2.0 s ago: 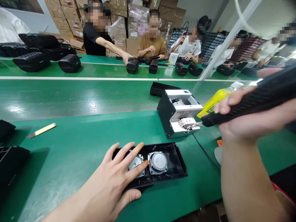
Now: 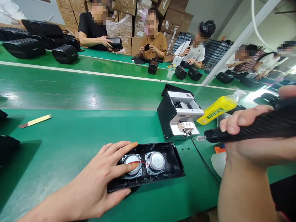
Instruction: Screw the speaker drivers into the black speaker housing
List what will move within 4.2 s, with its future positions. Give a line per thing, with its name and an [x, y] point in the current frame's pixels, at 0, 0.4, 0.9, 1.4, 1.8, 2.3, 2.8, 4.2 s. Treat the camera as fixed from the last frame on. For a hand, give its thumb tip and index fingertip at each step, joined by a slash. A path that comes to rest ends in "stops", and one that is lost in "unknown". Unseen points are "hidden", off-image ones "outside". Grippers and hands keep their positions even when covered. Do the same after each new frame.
black electric screwdriver: [259, 125] [256, 103] [261, 119] [266, 126] [242, 123] [232, 116] [228, 114] hidden
left hand: [123, 183]/[140, 167] [123, 182]/[140, 166] [123, 187]/[140, 165] [199, 176]/[186, 177] [183, 175]/[181, 194] [186, 172]/[190, 195] [173, 169]/[179, 185] [128, 181]/[142, 158]
right hand: outside/[274, 90] outside/[236, 91] outside/[255, 91] unknown

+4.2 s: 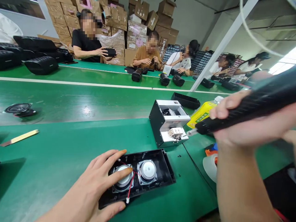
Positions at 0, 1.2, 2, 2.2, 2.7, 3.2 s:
black electric screwdriver: hidden hidden [232, 122] [235, 118] [232, 111] [207, 142]
left hand: [119, 195]/[133, 168] [112, 173]/[130, 177] [117, 171]/[130, 176] [117, 172]/[130, 175] [118, 172]/[129, 174] [147, 194]/[152, 177]

